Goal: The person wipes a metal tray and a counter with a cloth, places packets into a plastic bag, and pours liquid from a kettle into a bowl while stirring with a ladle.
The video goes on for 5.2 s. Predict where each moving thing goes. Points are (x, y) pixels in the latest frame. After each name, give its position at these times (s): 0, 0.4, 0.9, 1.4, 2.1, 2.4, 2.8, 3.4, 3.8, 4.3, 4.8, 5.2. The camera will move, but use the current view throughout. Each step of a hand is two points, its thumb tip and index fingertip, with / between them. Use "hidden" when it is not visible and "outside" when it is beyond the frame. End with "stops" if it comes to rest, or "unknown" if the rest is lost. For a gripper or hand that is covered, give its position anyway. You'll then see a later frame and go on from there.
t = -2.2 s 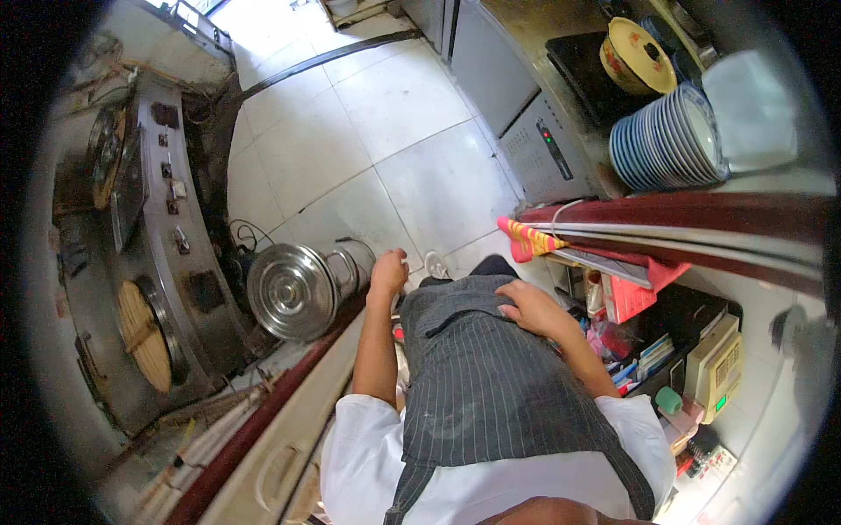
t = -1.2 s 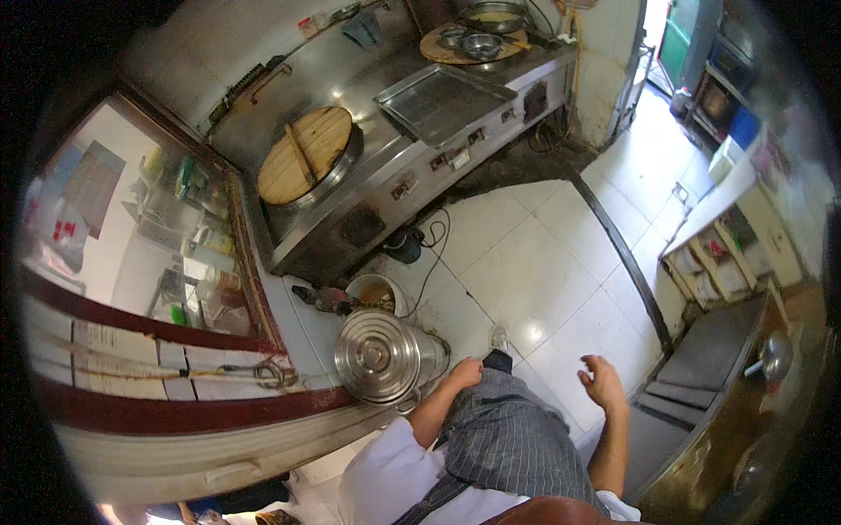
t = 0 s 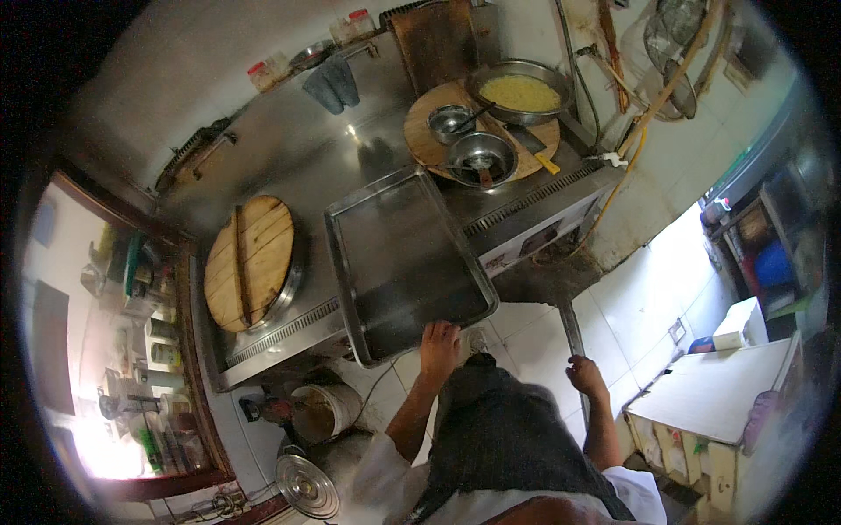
large rectangular metal tray: (409, 262) (404, 262) (403, 253) (394, 253) (392, 261) (391, 256) (385, 246) (375, 305) (378, 356) (361, 426) (337, 437) (339, 369)
steel bowl with brush and spoon: (481, 160) (481, 160) (481, 160) (478, 166) (361, 163) (345, 171) (338, 161) stops
rectangular wooden cutting board: (435, 43) (435, 43) (435, 43) (435, 43) (435, 43) (435, 43) (435, 43) (440, 63) (426, 58) (361, 158) (374, 237) (387, 239)
left hand: (456, 340)/(455, 331) (478, 332)/(475, 321) (483, 323)/(484, 314) (462, 327)/(460, 315) (405, 372)/(394, 383) (426, 346)/(429, 356) (390, 310)/(392, 320) (351, 426)/(353, 435) (422, 478)/(423, 480) (456, 497)/(453, 496) (441, 505)/(439, 507) (418, 472)/(418, 471)
right hand: (569, 370)/(571, 363) (558, 336)/(560, 333) (552, 279)/(552, 273) (510, 185)/(508, 187) (377, 168)/(377, 170) (352, 183)/(354, 179) (390, 61)/(389, 57) (448, 33)/(441, 21) (446, 16)/(443, 11) (390, 97)/(397, 92) (424, 193)/(431, 188) (445, 208)/(444, 206)

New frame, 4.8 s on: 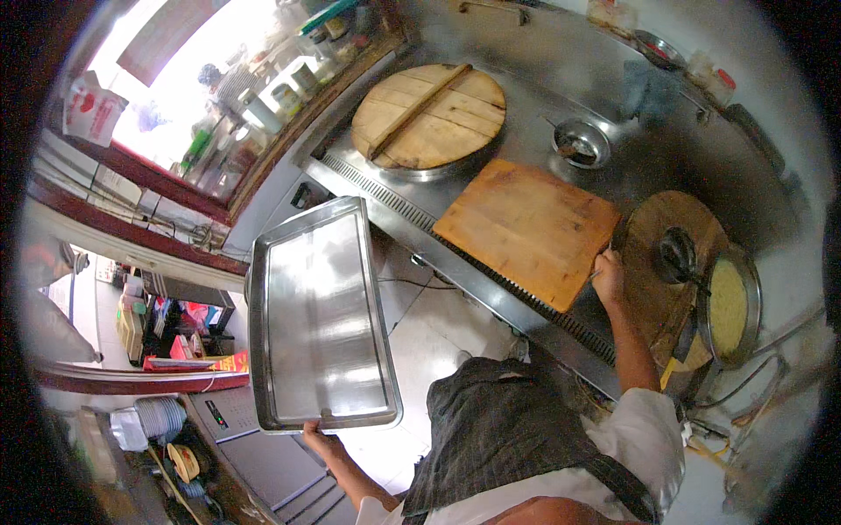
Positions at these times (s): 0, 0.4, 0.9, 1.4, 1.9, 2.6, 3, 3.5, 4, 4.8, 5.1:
large rectangular metal tray: (322, 319) (381, 288) (480, 274) (504, 265) (484, 260) (544, 265) (580, 278) (572, 253) (539, 256) (573, 339) (558, 503)
rectangular wooden cutting board: (528, 232) (535, 238) (585, 273) (585, 273) hidden hidden hidden hidden hidden hidden hidden
left hand: (316, 423)/(314, 422) (334, 397)/(334, 396) (396, 341)/(391, 339) (430, 340)/(428, 326) (389, 316)/(380, 300) (480, 360)/(504, 301) (536, 397)/(570, 361) (499, 352)/(525, 276) (401, 273)/(407, 225) (436, 260)/(440, 231) (559, 383)/(577, 352)
right hand: (596, 263)/(604, 269) (593, 280)/(593, 280) (584, 285)/(590, 288) (568, 292)/(579, 291) (546, 310)/(550, 305) (525, 342)/(523, 333) (534, 339)/(531, 334) (542, 334)/(533, 327) (538, 365)/(543, 350) (484, 409)/(494, 401) (462, 487)/(465, 483)

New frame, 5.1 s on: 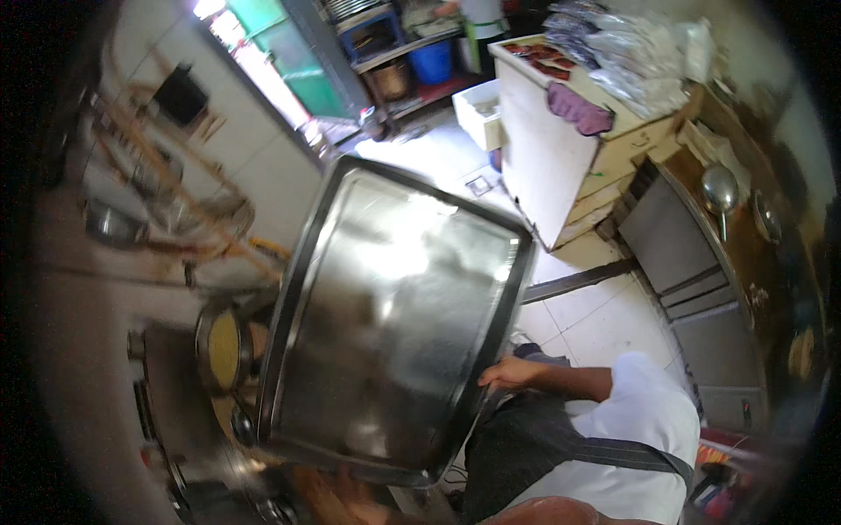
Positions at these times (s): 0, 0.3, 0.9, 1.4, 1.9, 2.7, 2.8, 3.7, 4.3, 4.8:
large rectangular metal tray: (392, 322) (585, 205) (685, 243) (652, 247) (677, 249) (705, 231) (709, 224) (713, 202) (709, 223) (722, 242)
purple and dark gray cloth: (578, 109) (578, 109) (570, 104) (558, 103) (608, 110) (703, 148) (738, 147) (718, 257) (633, 227) (725, 310)
left hand: (337, 457)/(323, 455) (421, 187)/(417, 182) (579, 112)/(575, 110) (552, 93)/(549, 84) (601, 103)/(603, 94) (724, 167)/(717, 135) (752, 176)/(757, 142) (703, 271)/(716, 281) (614, 228)/(623, 238) (695, 293)/(716, 302)
right hand: (477, 387)/(475, 386) (612, 310)/(615, 297) (649, 311)/(657, 310) (608, 305)/(610, 307) (609, 297)/(624, 306) (606, 259)/(612, 270) (604, 253)/(609, 264) (614, 240)/(628, 247) (624, 260)/(637, 262) (623, 276)/(640, 282)

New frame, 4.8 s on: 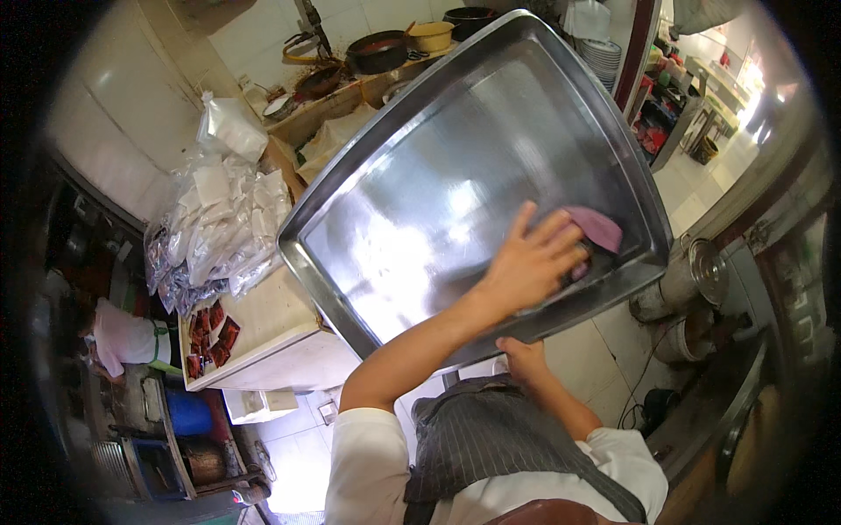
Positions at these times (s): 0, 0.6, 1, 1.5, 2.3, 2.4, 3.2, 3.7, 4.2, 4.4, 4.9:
large rectangular metal tray: (473, 197) (506, 186) (572, 184) (613, 242) (637, 326) (639, 334) (675, 382) (673, 426) (646, 472) (640, 486) (655, 512)
purple and dark gray cloth: (581, 239) (592, 209) (567, 179) (550, 125) (581, 262) (591, 352) (588, 409) (559, 344) (656, 297) (611, 366) (595, 430)
left hand: (551, 275)/(572, 252) (572, 248)/(582, 225) (583, 217)/(595, 197) (543, 146)/(561, 138) (560, 304)/(593, 302) (567, 367)/(597, 378) (539, 405)/(568, 418) (540, 355)/(546, 352) (629, 321)/(642, 318) (583, 378)/(592, 376) (587, 430)/(605, 436)
right hand: (499, 343)/(504, 318) (525, 323)/(531, 302) (551, 312)/(566, 286) (543, 357)/(567, 343) (557, 419)/(571, 415) (563, 427)/(582, 420) (577, 452)/(595, 452) (559, 478)/(582, 486) (537, 504)/(559, 514) (548, 511)/(565, 520) outside

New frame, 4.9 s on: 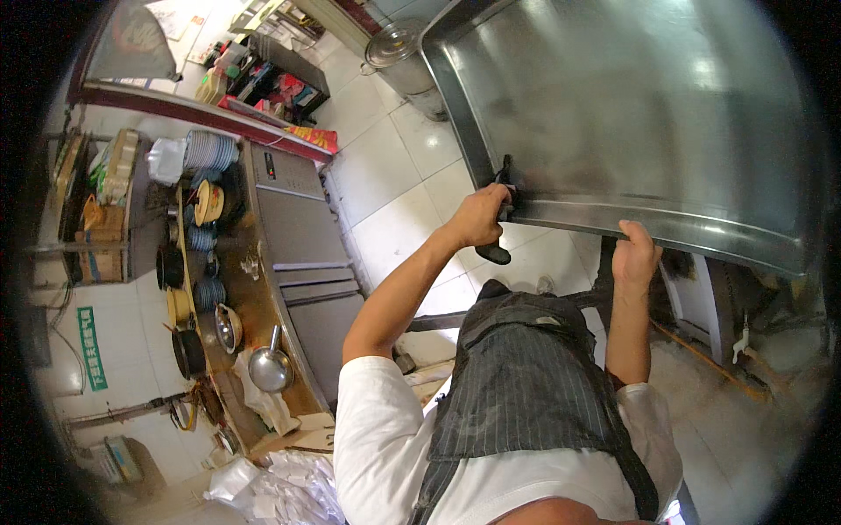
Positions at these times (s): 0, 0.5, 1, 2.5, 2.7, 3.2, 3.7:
large rectangular metal tray: (624, 118) (634, 79) (657, 52) (633, 86) (657, 80) (667, 78) (667, 78)
purple and dark gray cloth: (497, 213) (467, 144) (614, 129) (595, 133) (659, 127) (719, 182) (728, 241)
left hand: (495, 223)/(506, 200) (468, 156)/(485, 133) (606, 147)/(625, 126) (601, 130)/(596, 123) (651, 115)/(650, 108) (703, 152)/(706, 145) (729, 188)/(737, 192)
right hand: (624, 223)/(637, 208) (628, 181)/(648, 162) (642, 141)/(654, 132) (662, 124)/(661, 126) (680, 121)/(684, 122) (727, 204)/(735, 200) (744, 291)/(751, 286)

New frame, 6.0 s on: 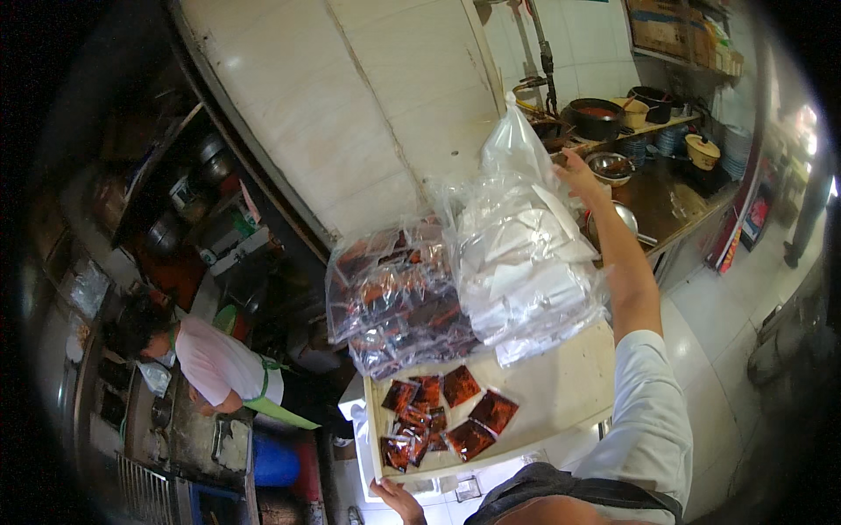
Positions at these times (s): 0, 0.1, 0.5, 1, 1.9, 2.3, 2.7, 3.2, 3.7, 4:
thin clear plastic bag: hidden hidden (561, 165) (485, 254) (368, 464) (328, 451) (325, 450) (314, 452) (336, 443) (352, 473)
left hand: (385, 477)/(373, 476) (391, 479)/(380, 481) (396, 473)/(388, 471) (358, 481)/(337, 467) (335, 461)/(339, 449) (285, 442)/(311, 440) (308, 432)/(310, 436) (314, 435)/(312, 441) (321, 446)/(315, 449) (324, 485)/(319, 475)
right hand: (555, 166)/(565, 157) (546, 169)/(553, 155) (574, 150)/(576, 151) (484, 235)/(493, 235) (378, 435)/(365, 431) (351, 427)/(353, 432) (308, 437)/(304, 433) (314, 440)/(318, 443) (353, 436)/(352, 437) (374, 455)/(376, 454)

